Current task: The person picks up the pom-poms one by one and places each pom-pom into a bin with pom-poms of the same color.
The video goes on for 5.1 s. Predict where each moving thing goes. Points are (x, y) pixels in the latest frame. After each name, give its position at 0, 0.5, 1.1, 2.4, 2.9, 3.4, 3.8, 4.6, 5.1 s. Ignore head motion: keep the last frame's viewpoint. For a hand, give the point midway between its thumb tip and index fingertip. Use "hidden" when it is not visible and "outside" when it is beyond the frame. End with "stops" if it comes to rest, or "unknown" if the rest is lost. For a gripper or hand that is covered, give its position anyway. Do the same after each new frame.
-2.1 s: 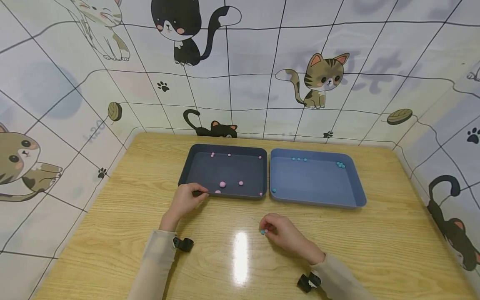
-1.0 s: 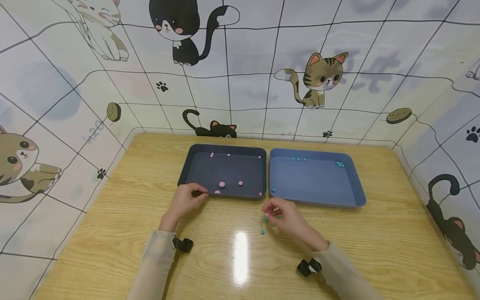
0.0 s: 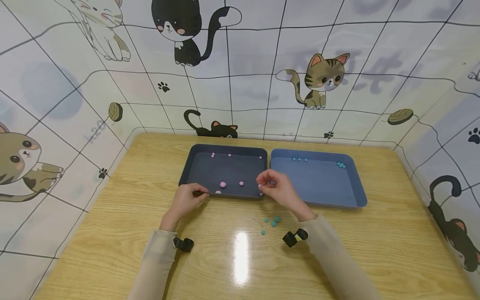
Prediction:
small pink pom-pom: (259, 185) (254, 176) (247, 172) (237, 163) (212, 176) stops
right hand: (261, 184) (256, 175) (250, 170) (240, 161) (240, 159) (244, 161) (253, 164) (278, 178) (294, 184)

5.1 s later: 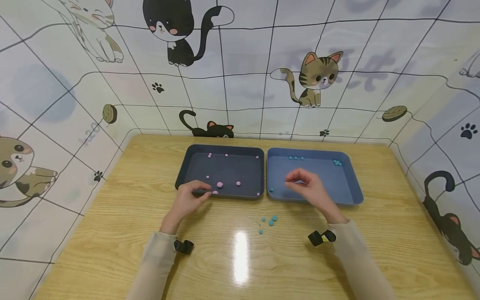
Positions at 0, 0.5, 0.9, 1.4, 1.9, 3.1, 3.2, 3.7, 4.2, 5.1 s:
small teal pom-pom: (261, 232) (261, 232) (261, 232) (261, 232) (261, 232) (261, 232) (261, 232) (262, 232) (264, 232) (271, 214)
left hand: (213, 192) (224, 192) (233, 193) (250, 204) (264, 217) (266, 231) (267, 231) (266, 231) (266, 234) (275, 214)
right hand: (289, 182) (306, 189) (318, 193) (331, 199) (335, 200) (332, 204) stops

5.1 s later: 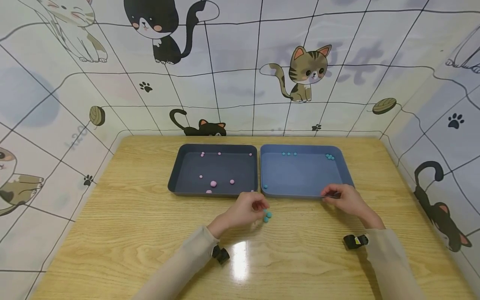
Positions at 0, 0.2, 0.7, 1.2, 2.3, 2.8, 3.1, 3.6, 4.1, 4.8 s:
small teal pom-pom: (265, 211) (268, 203) (282, 189) (288, 181) (288, 187) stops
left hand: (269, 211) (273, 203) (286, 190) (292, 181) (297, 172) (289, 180) (281, 187) (273, 195) (270, 207) (267, 217)

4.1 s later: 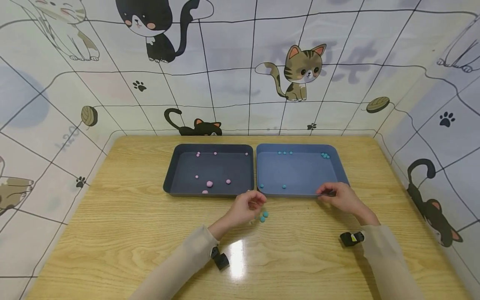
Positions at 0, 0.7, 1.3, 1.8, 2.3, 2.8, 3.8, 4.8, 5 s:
small teal pom-pom: (255, 216) (255, 216) (255, 215) (257, 214) (268, 198) (275, 178) (284, 165) (289, 154) (289, 154)
left hand: (266, 206) (263, 216) (261, 217) (264, 215) (275, 198) (282, 177) (287, 165) (282, 177) (281, 183)

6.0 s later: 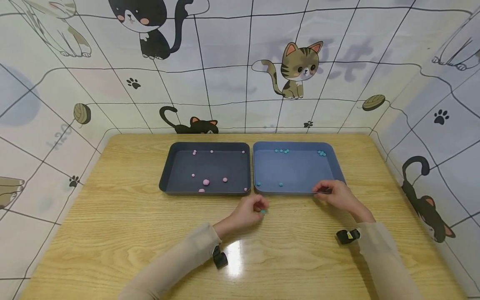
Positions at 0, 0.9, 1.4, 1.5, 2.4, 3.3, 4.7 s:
large teal pom-pom: (263, 212) (265, 210) (268, 199) (269, 196) (284, 178) (285, 169) (289, 190)
left hand: (268, 211) (269, 210) (273, 199) (274, 195) (289, 177) (289, 167) (275, 195)

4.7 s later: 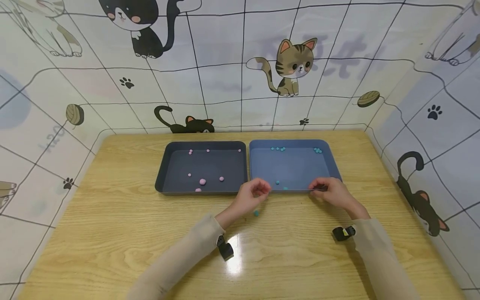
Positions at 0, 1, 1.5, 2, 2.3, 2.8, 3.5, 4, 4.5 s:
medium teal pom-pom: (257, 213) (257, 213) (257, 212) (260, 208) (266, 200) (271, 188) (276, 174) (269, 187) (269, 187)
left hand: (272, 193) (264, 210) (263, 211) (266, 207) (272, 200) (277, 188) (282, 170) (279, 170) (267, 172)

